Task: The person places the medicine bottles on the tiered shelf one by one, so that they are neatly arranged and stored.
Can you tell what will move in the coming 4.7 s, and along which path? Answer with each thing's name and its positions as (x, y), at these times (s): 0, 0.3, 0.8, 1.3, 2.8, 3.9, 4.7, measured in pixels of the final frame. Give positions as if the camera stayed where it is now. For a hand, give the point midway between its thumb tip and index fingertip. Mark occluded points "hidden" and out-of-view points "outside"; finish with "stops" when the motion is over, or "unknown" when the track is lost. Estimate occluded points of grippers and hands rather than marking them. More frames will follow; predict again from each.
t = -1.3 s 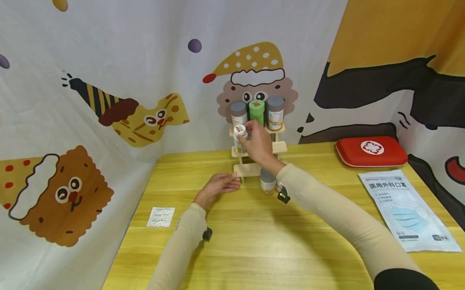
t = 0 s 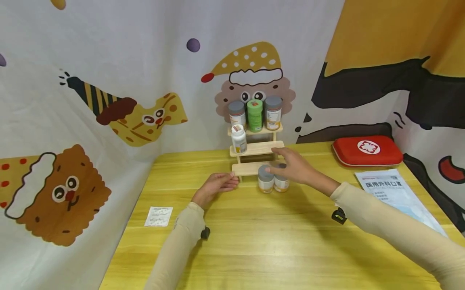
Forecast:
gray-capped medicine bottle: (281, 179) (281, 179) (282, 177) (282, 177) (281, 176) (268, 138) (257, 137)
right hand: (270, 159) (278, 166) (282, 172) (281, 173) (282, 173) (268, 133) (260, 130)

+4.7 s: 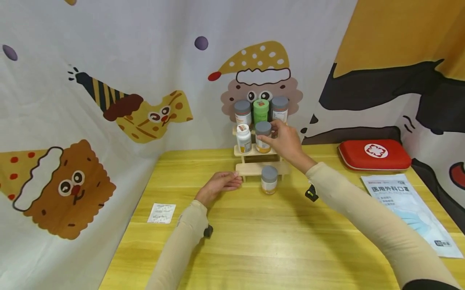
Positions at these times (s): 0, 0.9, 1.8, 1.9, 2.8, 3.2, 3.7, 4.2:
gray-capped medicine bottle: (270, 180) (270, 180) (270, 180) (270, 180) (269, 181) (270, 181) (270, 177) (277, 166)
right hand: (266, 131) (269, 135) (269, 157) (268, 162) (270, 176) (271, 177) (272, 173) (281, 159)

